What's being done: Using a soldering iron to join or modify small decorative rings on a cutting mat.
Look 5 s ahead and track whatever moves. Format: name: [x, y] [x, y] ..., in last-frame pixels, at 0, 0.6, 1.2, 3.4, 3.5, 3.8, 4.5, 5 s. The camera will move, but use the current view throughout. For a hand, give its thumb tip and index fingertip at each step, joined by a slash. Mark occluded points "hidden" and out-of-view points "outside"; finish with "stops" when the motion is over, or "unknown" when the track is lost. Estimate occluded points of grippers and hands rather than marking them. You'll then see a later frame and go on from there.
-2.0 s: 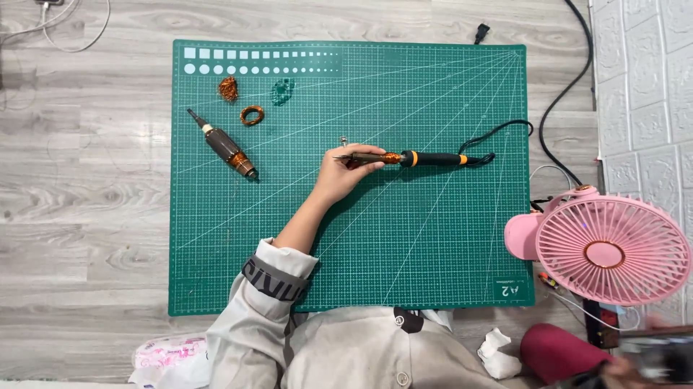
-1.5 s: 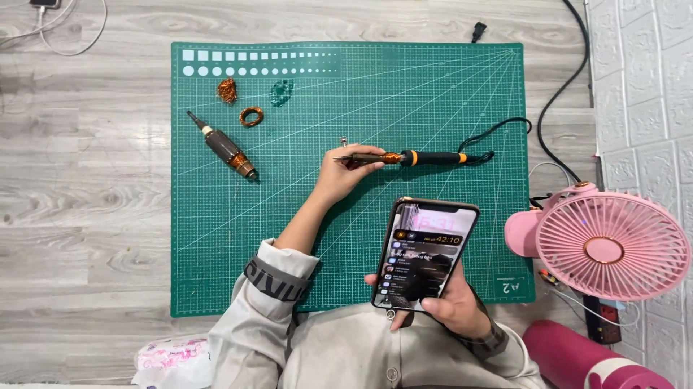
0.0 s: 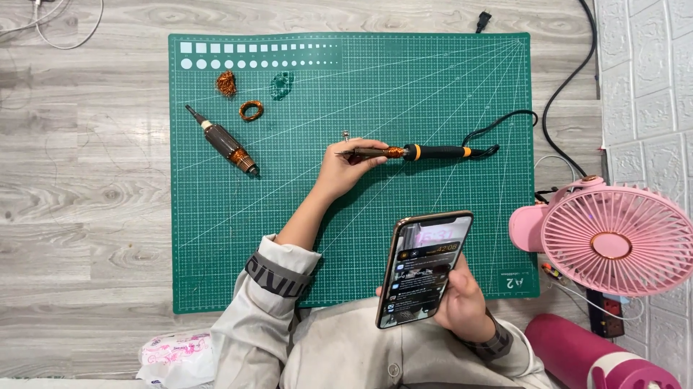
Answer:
black and orange corded soldering iron: [420, 152] [421, 152] [415, 144] [410, 146] [407, 146] [408, 147] [410, 146] [396, 144]
smartphone: [423, 270] [425, 279] [423, 276] [653, 319] [581, 304] [511, 301] [495, 306] hidden
small metal ring piece: [345, 136] [346, 136] [341, 134] [337, 138] [333, 138] [334, 139] [336, 139] [323, 141]
left hand: [383, 163]/[386, 147] [382, 162]/[385, 147] [379, 154]/[379, 140] [376, 154]/[376, 141] [374, 155]/[374, 141] [374, 155]/[372, 141] [378, 151]/[375, 142] [370, 154]/[367, 142]
right hand: [445, 277]/[430, 232] [445, 289]/[426, 241] [468, 315]/[432, 236] outside/[689, 310] [630, 304]/[612, 284] [546, 279]/[532, 268] [494, 355]/[476, 354] [368, 152]/[374, 123]

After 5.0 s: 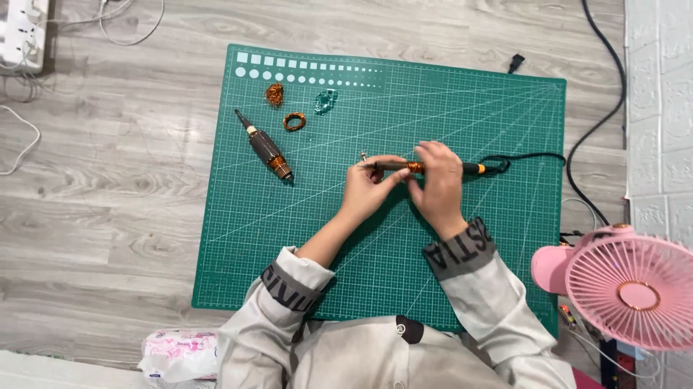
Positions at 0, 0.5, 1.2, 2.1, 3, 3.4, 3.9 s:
left hand: [408, 174]/[406, 162] [402, 178]/[402, 167] [401, 180]/[401, 181] [399, 180]/[399, 166] stops
right hand: [404, 172]/[416, 146] [408, 175]/[419, 157] [408, 170]/[421, 162] [400, 182]/[416, 160] [402, 186]/[414, 162] [419, 97]/[419, 85] [422, 70]/[427, 67]

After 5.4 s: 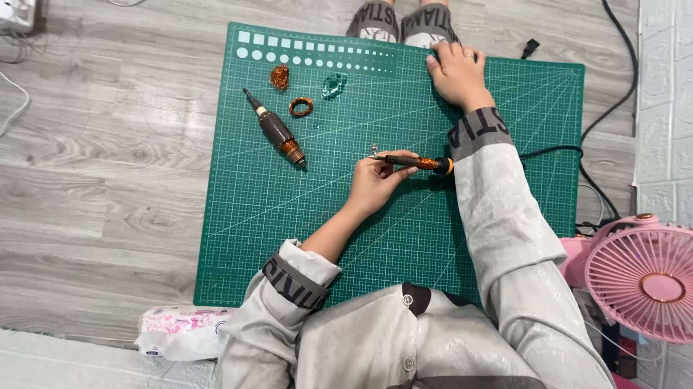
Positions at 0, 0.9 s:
right hand: [433, 57]/[434, 46] [442, 56]/[448, 29]

